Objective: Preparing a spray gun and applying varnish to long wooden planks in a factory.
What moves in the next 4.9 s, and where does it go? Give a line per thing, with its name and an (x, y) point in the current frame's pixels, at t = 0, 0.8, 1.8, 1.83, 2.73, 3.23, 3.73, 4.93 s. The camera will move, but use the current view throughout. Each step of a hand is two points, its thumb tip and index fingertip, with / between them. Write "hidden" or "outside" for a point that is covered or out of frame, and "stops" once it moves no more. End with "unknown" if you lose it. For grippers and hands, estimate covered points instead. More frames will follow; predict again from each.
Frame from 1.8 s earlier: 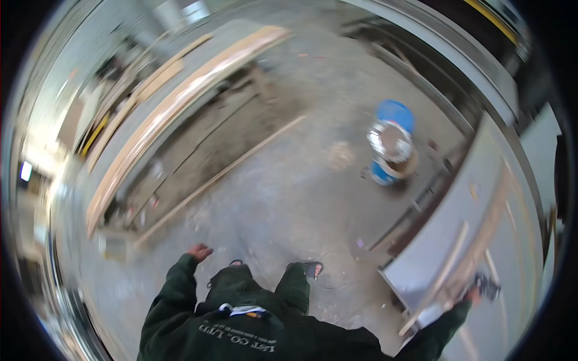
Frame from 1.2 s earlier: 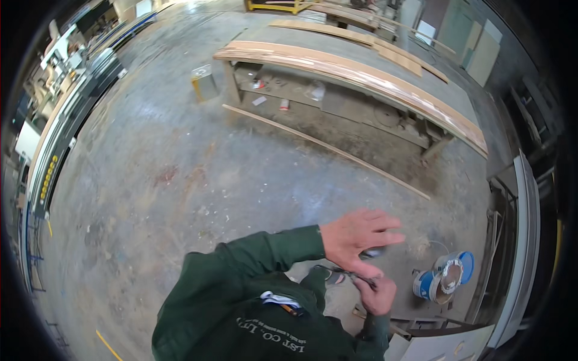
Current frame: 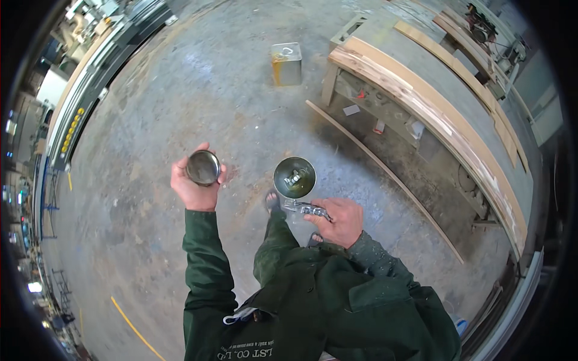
metal spray gun with cup: (298, 197) (351, 80) (334, 66) (336, 69) (357, 224) (394, 300) (418, 332) (418, 337)
round metal cup lid: (203, 168) (345, 67) (353, 33) (353, 33) hidden hidden hidden hidden
left hand: (184, 154)/(207, 142) (343, 71)/(345, 59) (322, 56)/(344, 64) (322, 59)/(344, 68) (353, 207)/(364, 221) (425, 291)/(427, 303) (430, 298)/(432, 306) (435, 321)/(425, 323)
right hand: (308, 216)/(317, 205) (347, 90)/(353, 90) (317, 68)/(317, 75) (316, 71)/(316, 78) (336, 216)/(331, 227) (383, 292)/(378, 302) (413, 329)/(408, 331) (412, 333)/(412, 340)

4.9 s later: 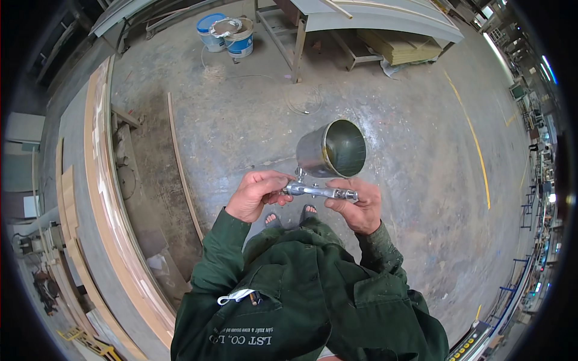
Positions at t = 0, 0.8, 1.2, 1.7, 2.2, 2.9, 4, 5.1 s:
metal spray gun with cup: (318, 177) (318, 170) (317, 168) (318, 170) (306, 156) (341, 89) (335, 19) (325, 14)
left hand: (282, 180)/(293, 177) (281, 176)/(290, 169) (275, 178)/(282, 156) (278, 177)/(287, 153) (279, 158)/(286, 151) (326, 84)/(329, 98) (320, 16)/(318, 24) (309, 29)/(313, 34)
right hand: (327, 202)/(330, 186) (326, 195)/(328, 184) (325, 193)/(328, 181) (324, 194)/(327, 184) (313, 186)/(315, 173) (364, 101)/(370, 93) (337, 19)/(337, 20) (332, 19)/(333, 16)

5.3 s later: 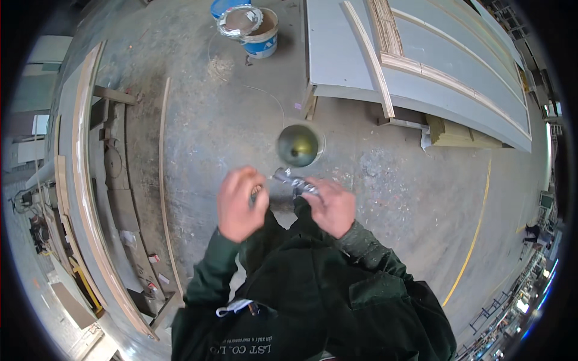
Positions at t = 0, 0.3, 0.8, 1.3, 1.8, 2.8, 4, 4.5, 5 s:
metal spray gun with cup: (294, 171) (251, 201) (219, 224) (213, 246) (176, 321) (192, 328) (226, 360) outside outside
thin air hose: (282, 110) (282, 110) (288, 143) (267, 169) (202, 235) hidden hidden hidden hidden
left hand: (262, 190)/(262, 178) (265, 214)/(263, 202) (225, 228)/(222, 224) (221, 247)/(214, 246) (190, 321)/(178, 322) (223, 333)/(219, 341) outside/(252, 359) (248, 360)/(248, 357) outside
right hand: (308, 196)/(309, 183) (279, 216)/(270, 206) (302, 166)/(301, 164) (263, 202)/(259, 196) (209, 288)/(199, 283) (239, 330)/(223, 324) outside/(231, 356) outside outside

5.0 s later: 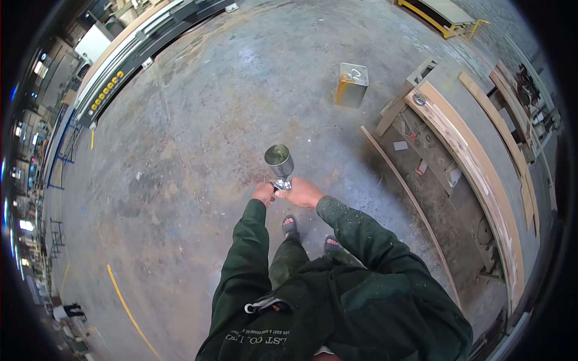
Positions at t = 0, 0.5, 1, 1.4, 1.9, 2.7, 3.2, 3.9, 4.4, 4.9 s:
metal spray gun with cup: (282, 176) (260, 149) (257, 148) (262, 144) (271, 139) (293, 144) (294, 147) (289, 144) (326, 134) (337, 119)
left hand: (272, 185)/(277, 188) (255, 162)/(259, 168) (251, 161)/(257, 165) (256, 158)/(260, 161) (250, 153)/(254, 157) (228, 237)/(232, 244) (230, 223)/(232, 230) (228, 228)/(231, 235) (224, 225)/(228, 231) (242, 177)/(242, 185)
right hand: (277, 192)/(290, 192) (253, 166)/(267, 168) (250, 163)/(263, 165) (256, 161)/(270, 164) (264, 156)/(276, 158) (281, 157)/(293, 156) (283, 158)/(296, 159) (278, 156)/(291, 158) (310, 145)/(315, 150) (322, 124)/(327, 127)

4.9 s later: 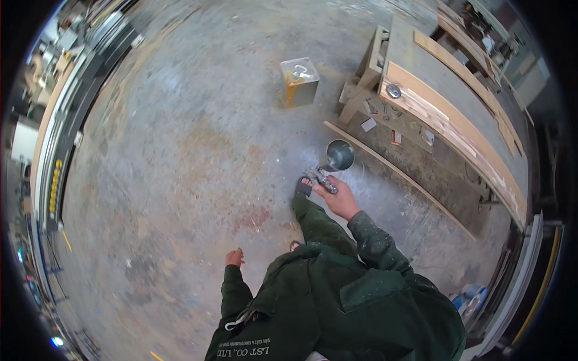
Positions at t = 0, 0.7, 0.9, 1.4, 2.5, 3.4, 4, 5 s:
metal spray gun with cup: (328, 171) (283, 85) (271, 75) (311, 117) (316, 125) (292, 123) (317, 119) (327, 117)
thin air hose: hidden hidden hidden hidden (341, 156) (345, 168) (349, 168) (350, 162)
yellowish plastic can cap: hidden (296, 64) (296, 64) (296, 64) (294, 75) stops
left hand: (240, 247)/(244, 254) (287, 70)/(286, 45) (271, 55)/(273, 34) (273, 65)/(272, 62) (298, 78)/(294, 71) (298, 80)/(295, 75) (298, 79)/(293, 74) (294, 74)/(293, 69)
right hand: (315, 188)/(319, 183) (278, 94)/(284, 92) (264, 82)/(273, 86) (298, 117)/(304, 122) (308, 130)/(310, 135) (288, 126)/(292, 125) (309, 120)/(313, 122) (317, 119)/(322, 117)

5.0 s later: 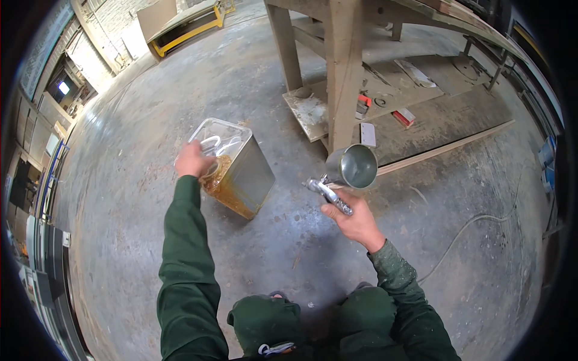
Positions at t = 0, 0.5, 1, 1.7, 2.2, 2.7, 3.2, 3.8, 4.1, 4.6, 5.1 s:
metal spray gun with cup: (338, 184) (360, 209) (352, 207) (356, 219) (344, 215) (352, 215) (356, 222) (376, 226) (362, 222) (343, 234) (334, 234)
thin air hose: (468, 224) (468, 238) (485, 229) (479, 219) (460, 231) (450, 222) (465, 222) (468, 229) (463, 229) (457, 230) (453, 236)
square metal varnish can: (234, 167) (234, 167) (234, 167) (234, 167) (234, 167) (238, 165) (233, 169) (235, 195) (231, 213) (265, 220) (274, 222)
yellowish plastic can cap: (209, 167) (217, 92) outside outside outside hidden hidden hidden hidden hidden hidden
left hand: (209, 160)/(201, 154) (209, 152)/(203, 149) outside outside (195, 134)/(194, 138) (230, 136)/(214, 140) (222, 146)/(214, 152) (223, 166)/(223, 172) (223, 179)/(220, 186) (274, 180)/(269, 197) (303, 181)/(297, 196)
right hand: (324, 208)/(327, 192) (345, 238)/(348, 221) (339, 234)/(339, 218) (348, 245)/(347, 234) (336, 239)/(338, 231) (340, 237)/(345, 226) (350, 244)/(352, 228) (372, 249)/(371, 235) (360, 244)/(360, 230) (349, 249)/(348, 237) (339, 249)/(338, 238)

